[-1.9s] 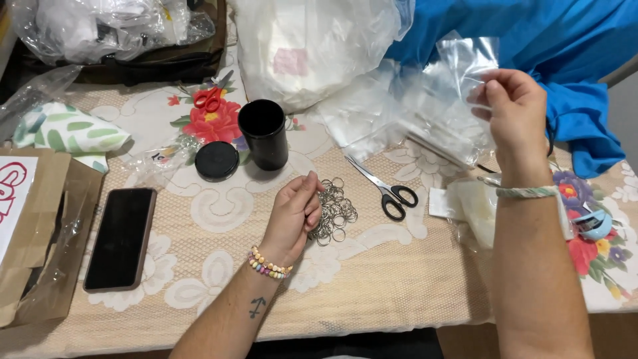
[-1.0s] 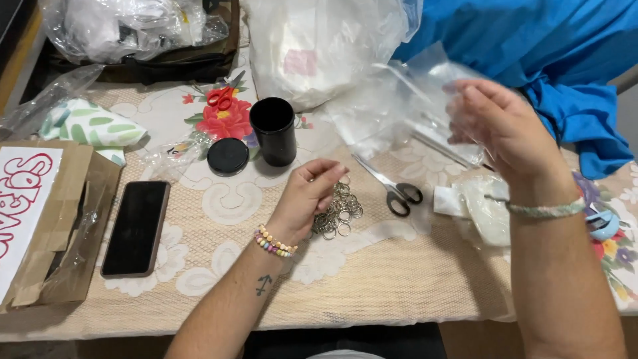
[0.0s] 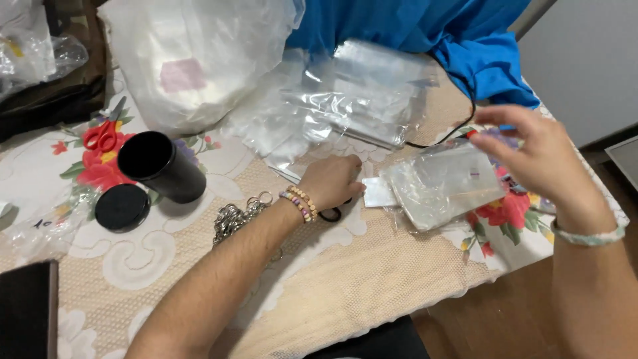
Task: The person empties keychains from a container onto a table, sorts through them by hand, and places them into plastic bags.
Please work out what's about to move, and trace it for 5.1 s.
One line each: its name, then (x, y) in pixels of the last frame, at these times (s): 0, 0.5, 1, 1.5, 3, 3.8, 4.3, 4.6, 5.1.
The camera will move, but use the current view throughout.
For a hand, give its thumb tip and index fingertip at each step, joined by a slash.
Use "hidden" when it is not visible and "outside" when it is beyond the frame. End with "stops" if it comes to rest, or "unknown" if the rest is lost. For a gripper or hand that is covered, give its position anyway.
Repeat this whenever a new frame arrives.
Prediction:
large wrapped pack of clear bags: (444, 184) (442, 183) (454, 169) (457, 171) (486, 169) (467, 188) stops
small stack of clear bags: (381, 192) (385, 193) (392, 191) (398, 187) (388, 198) (342, 206) (342, 204) (354, 205) (360, 182)
small labelled pack of bags: hidden hidden (433, 179) (433, 179) (433, 179) (376, 182) (386, 180) (388, 182) (382, 205)
left hand: (366, 186)/(356, 183) (376, 196)/(371, 186) (377, 206)/(367, 186) (392, 215)/(378, 187) (391, 204)/(389, 182) (293, 188)/(281, 213) (331, 240)/(318, 213) (336, 232)/(330, 205) (339, 210)/(334, 190)
right hand: (473, 139)/(472, 120) (440, 222)/(425, 189) (491, 171)/(486, 152) (504, 187)/(497, 162) (514, 176)/(511, 158) (389, 197)/(373, 169) (390, 157)/(391, 151) (390, 197)/(385, 170) (382, 201)/(377, 193)

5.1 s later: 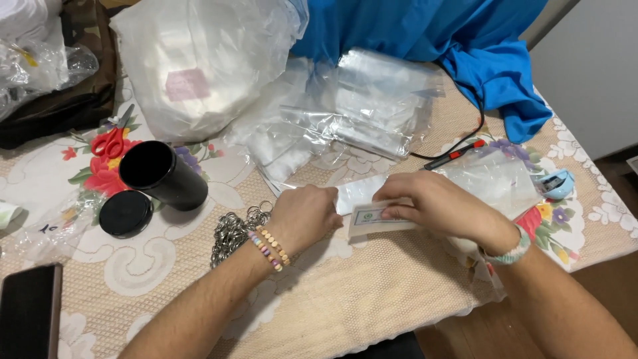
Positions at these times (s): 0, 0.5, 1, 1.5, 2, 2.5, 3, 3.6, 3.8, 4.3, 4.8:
clear plastic bag: (327, 127) (335, 129) (305, 93) (286, 162) (212, 277) (244, 268) (257, 238) (234, 261) (233, 258) (233, 257) (242, 251)
handful of metal key rings: hidden hidden hidden (174, 154) hidden hidden hidden hidden hidden (206, 245) hidden
left hand: (337, 222)/(334, 201) (308, 168)/(304, 149) (293, 86)/(294, 102) (223, 155)/(247, 158) (142, 259)/(164, 285) (186, 309)/(192, 300) (190, 295)/(193, 286) (227, 227)/(220, 244) (231, 230)/(230, 243) (241, 233)/(236, 234) (231, 250)/(230, 252)
right hand: (380, 215)/(375, 207) (397, 85)/(400, 80) (356, 84)/(355, 39) (291, 91)/(241, 105) (262, 203)/(260, 203) (269, 206)/(271, 207) (294, 191)/(287, 187) (200, 285)/(223, 267) (201, 279)/(220, 265) (206, 272)/(222, 229) (234, 233)/(236, 232)

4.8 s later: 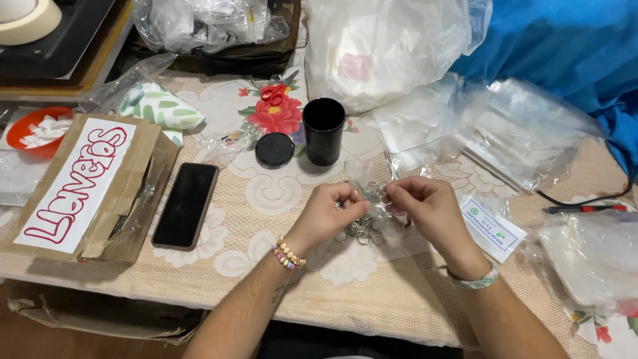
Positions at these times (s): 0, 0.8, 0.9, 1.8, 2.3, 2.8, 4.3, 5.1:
clear plastic bag: (367, 211) (350, 215) (349, 213) (345, 199) (333, 220) (254, 208) (264, 222) (271, 219)
handful of metal key rings: hidden hidden hidden (350, 191) (363, 208) (336, 187) (341, 200) hidden
left hand: (367, 205)/(362, 207) (332, 235)/(335, 237) (328, 241)/(331, 241) (359, 169)/(368, 172) (386, 206)/(389, 194) (345, 199)/(351, 202) (353, 220)/(348, 223) (350, 213)/(348, 218)
right hand: (385, 189)/(381, 190) (348, 230)/(346, 228) (346, 234)/(346, 230) (330, 242)/(333, 238) (288, 285)/(280, 278) (380, 185)/(389, 163) (338, 245)/(328, 232) (345, 231)/(338, 217)

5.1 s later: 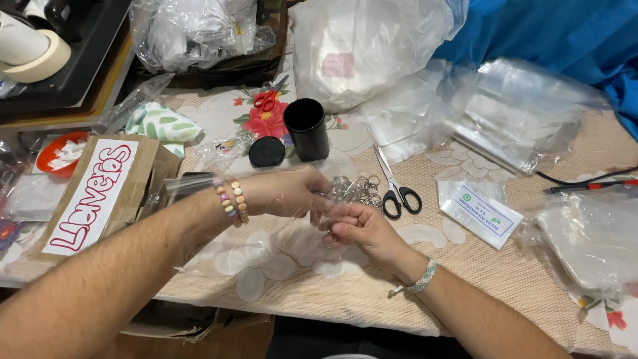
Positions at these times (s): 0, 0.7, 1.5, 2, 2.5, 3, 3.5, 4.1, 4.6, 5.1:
clear plastic bag: (257, 219) (259, 220) (261, 215) (264, 212) (313, 169) (250, 171) (278, 147) (278, 156) (287, 157) (289, 157)
handful of metal key rings: hidden hidden (316, 189) (331, 227) (346, 207) (264, 236) (277, 207) (291, 176) (294, 177) (297, 177)
single metal key ring: (330, 242) (330, 242) (330, 242) (330, 242) (330, 242) (330, 242) (327, 224) (285, 152) hidden hidden
left hand: (330, 209)/(331, 213) (334, 214)/(328, 215) (331, 203)/(336, 207) (336, 215)/(341, 206) (293, 169)/(315, 160) (229, 123)/(225, 131) (291, 191)/(298, 191) (280, 158)/(261, 161) (259, 147)/(278, 129) (261, 150)/(285, 127)
right hand: (332, 227)/(326, 214) (329, 240)/(322, 217) (328, 243)/(318, 216) (339, 248)/(320, 210) (356, 199)/(340, 191) (329, 251)/(321, 230) (324, 229)/(325, 222) (284, 163)/(294, 152) (345, 103)/(355, 101) (343, 210)/(345, 204)

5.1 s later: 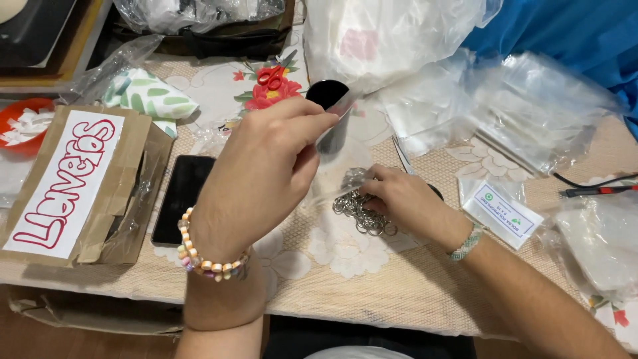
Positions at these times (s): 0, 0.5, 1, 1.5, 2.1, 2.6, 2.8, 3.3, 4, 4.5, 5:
clear plastic bag: (344, 155) (348, 155) (356, 156) (356, 158) (349, 151) (349, 153) (349, 153) (369, 158) (377, 161) (368, 157) (352, 149)
handful of metal key rings: (353, 179) (354, 179) (360, 176) (357, 179) (350, 180) (348, 181) (348, 180) (361, 182) (375, 183) (365, 182) (349, 177)
small bunch of metal key rings: (369, 189) (401, 163) (409, 164) (410, 159) (364, 140) (361, 131) (347, 118) (463, 123) (377, 147) hidden hidden
left hand: (311, 144)/(341, 118) (315, 147)/(347, 128) (318, 148)/(354, 126) (323, 152)/(354, 132) (325, 131)/(350, 115) (320, 133)/(351, 109) (325, 135)/(347, 124) (348, 148)/(368, 139) (358, 152)/(372, 147) (346, 146)/(370, 130) (337, 134)/(355, 118)
right hand: (364, 207)/(366, 200) (401, 164)/(395, 155) (408, 157)/(395, 150) (415, 152)/(399, 154) (374, 137)/(351, 117) (363, 126)/(358, 123) (343, 106)/(349, 103) (463, 120)/(431, 129) (386, 138)/(404, 162) (385, 133)/(373, 135) (362, 143)/(359, 122)

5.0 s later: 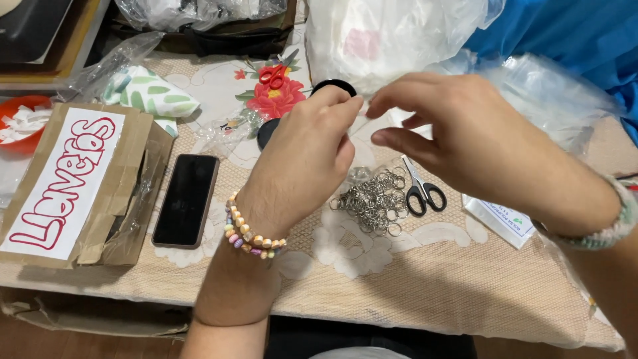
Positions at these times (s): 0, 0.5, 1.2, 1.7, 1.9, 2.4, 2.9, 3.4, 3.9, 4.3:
metal key ring: hidden (367, 199) (435, 114) hidden hidden hidden hidden hidden hidden hidden
few metal key rings: hidden hidden hidden hidden hidden (380, 205) (402, 179) (412, 177) stops
left hand: (346, 133)/(363, 117) (331, 134)/(346, 105) (342, 140)/(362, 119) (341, 140)/(361, 123) (342, 138)/(359, 118) (337, 131)/(352, 100) stops
right hand: (373, 142)/(370, 121) (364, 214)/(368, 191) (435, 123)/(431, 114) (377, 138)/(364, 125) (396, 120)/(385, 102) (376, 219)/(376, 197) (408, 175)/(396, 172) (416, 177)/(400, 158) (420, 170)/(406, 166) (416, 174)/(404, 172)

